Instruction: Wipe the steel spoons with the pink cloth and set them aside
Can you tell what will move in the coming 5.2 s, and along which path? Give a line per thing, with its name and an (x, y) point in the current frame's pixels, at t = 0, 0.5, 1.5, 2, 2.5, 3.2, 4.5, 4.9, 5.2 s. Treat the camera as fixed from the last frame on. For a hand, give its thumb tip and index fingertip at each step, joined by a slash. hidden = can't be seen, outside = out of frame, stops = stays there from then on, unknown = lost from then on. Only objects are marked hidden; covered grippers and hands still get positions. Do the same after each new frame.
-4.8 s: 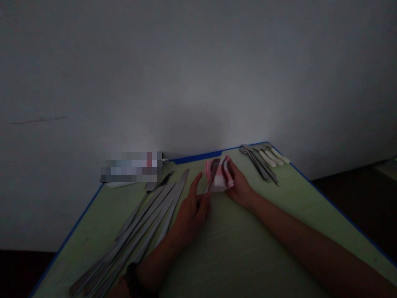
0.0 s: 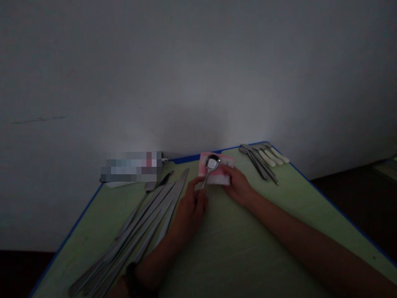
steel spoon: (205, 180) (204, 179) (215, 183) (215, 180) (216, 182) stops
left hand: (205, 191)/(205, 180) (204, 194)/(205, 179) (213, 198)/(213, 182) (212, 199)/(214, 188) (213, 201)/(215, 195) (214, 203)/(218, 196) (215, 203)/(217, 198) (214, 203)/(217, 194) (214, 202)/(216, 189)
right hand: (221, 165)/(220, 162) (232, 159)/(221, 158) (229, 158)/(221, 159) (229, 161)/(224, 161) (217, 170)/(217, 166) (220, 167)/(220, 166) stops

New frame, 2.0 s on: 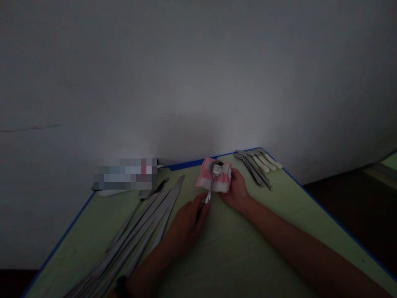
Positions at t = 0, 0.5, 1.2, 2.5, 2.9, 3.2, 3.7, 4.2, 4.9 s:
left hand: (208, 206)/(209, 195) (208, 208)/(211, 202) (209, 210)/(214, 203) (210, 211)/(213, 205) (209, 210)/(213, 201) (209, 209)/(211, 196) (208, 208)/(211, 195) (208, 210)/(213, 197) (208, 211)/(214, 203)
right hand: (224, 168)/(220, 168) (212, 177)/(213, 173) (215, 174)/(216, 173) (216, 175)/(218, 174) (214, 175)/(216, 172) (214, 174)/(216, 172) (220, 168)/(218, 169) (215, 173)/(214, 173) (216, 172)/(217, 169)

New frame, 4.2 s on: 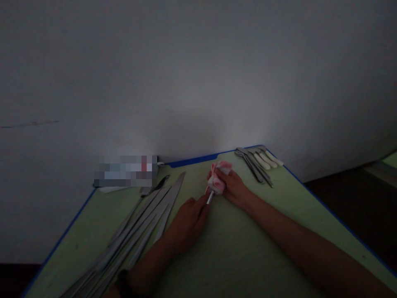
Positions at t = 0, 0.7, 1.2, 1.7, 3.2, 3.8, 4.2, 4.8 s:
steel spoon: (213, 190) (214, 190) (214, 188) (214, 189) (211, 187) (217, 186) (211, 180) (209, 178)
left hand: (209, 206)/(214, 193) (209, 208)/(215, 199) (208, 206)/(213, 197) (208, 207)/(213, 199) (206, 200)/(203, 212) (212, 208)/(210, 218) (208, 201)/(207, 211) (207, 199)/(207, 208)
right hand: (216, 170)/(214, 170) (217, 168)/(218, 166) (219, 165)/(218, 169) (217, 170)/(217, 168) (221, 163)/(216, 169) (224, 162)/(220, 168) (212, 172)/(210, 176) (209, 176)/(207, 182)

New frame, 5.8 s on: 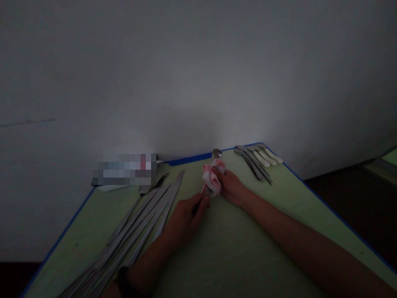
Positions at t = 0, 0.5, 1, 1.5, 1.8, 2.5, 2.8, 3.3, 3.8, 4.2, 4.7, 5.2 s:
steel spoon: (210, 178) (208, 177) (211, 181) (208, 184) (210, 186) (207, 185) (208, 186) stops
left hand: (207, 200)/(207, 211) (206, 199)/(206, 208) (210, 205)/(204, 219) (211, 204)/(209, 213) (211, 208)/(204, 220) (207, 198)/(209, 202) (207, 200)/(210, 199) (209, 201)/(211, 201) (209, 201)/(212, 200) (210, 201)/(213, 196) (210, 203)/(212, 202) (210, 203)/(212, 203)
right hand: (212, 169)/(210, 174) (208, 175)/(206, 181) (211, 171)/(207, 177) (208, 177)/(206, 184) (216, 164)/(212, 170) (215, 170)/(215, 170) (215, 169)/(213, 168) (216, 171)/(212, 168) (213, 169)/(210, 168) (217, 162)/(213, 167) (213, 169)/(210, 169) (212, 171)/(210, 170)

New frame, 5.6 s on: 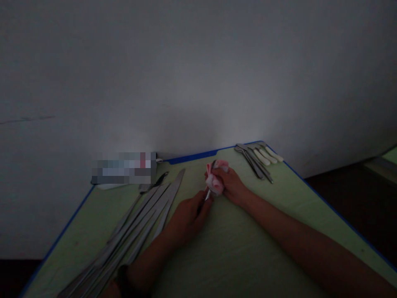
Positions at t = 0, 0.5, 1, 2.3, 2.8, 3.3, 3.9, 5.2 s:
steel spoon: (210, 188) (210, 188) (210, 188) (203, 183) (191, 172) (191, 170) (179, 180) (168, 179)
left hand: (211, 201)/(212, 205) (211, 202)/(211, 207) (211, 202)/(211, 208) (201, 195)/(206, 192) (192, 185)/(192, 174) (196, 185)/(198, 181) (194, 183)/(194, 186) (186, 180)/(186, 180)
right hand: (212, 171)/(210, 170) (213, 170)/(211, 171) (212, 171)/(210, 172) (215, 169)/(212, 168) (216, 164)/(211, 163) (216, 164)/(212, 163) (212, 172)/(211, 173) (218, 175)/(203, 169)

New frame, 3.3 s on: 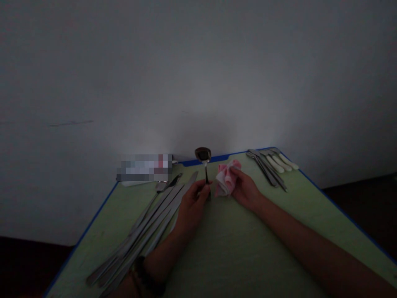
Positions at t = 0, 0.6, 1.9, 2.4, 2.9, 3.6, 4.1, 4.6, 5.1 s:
steel spoon: (206, 172) (194, 181) (186, 180) (187, 188) (198, 180) (214, 182) stops
pink and white cloth: (226, 178) (224, 182) (223, 185) (221, 186) (227, 183) (228, 176) (225, 177) (225, 178) (222, 175)
left hand: (210, 187)/(212, 183) (208, 185)/(208, 188) (202, 181)/(201, 182) (206, 183)/(206, 184) (207, 184)/(209, 186) (200, 184)/(213, 181) (209, 187)/(218, 192) (211, 188)/(218, 197) (210, 186)/(216, 191)
right hand: (230, 168)/(226, 167) (226, 176)/(224, 176) (232, 179)/(218, 172) (223, 181)/(215, 176) (226, 175)/(220, 173) (230, 168)/(228, 170) (230, 166)/(225, 173) (234, 164)/(223, 170) (229, 173)/(229, 173)

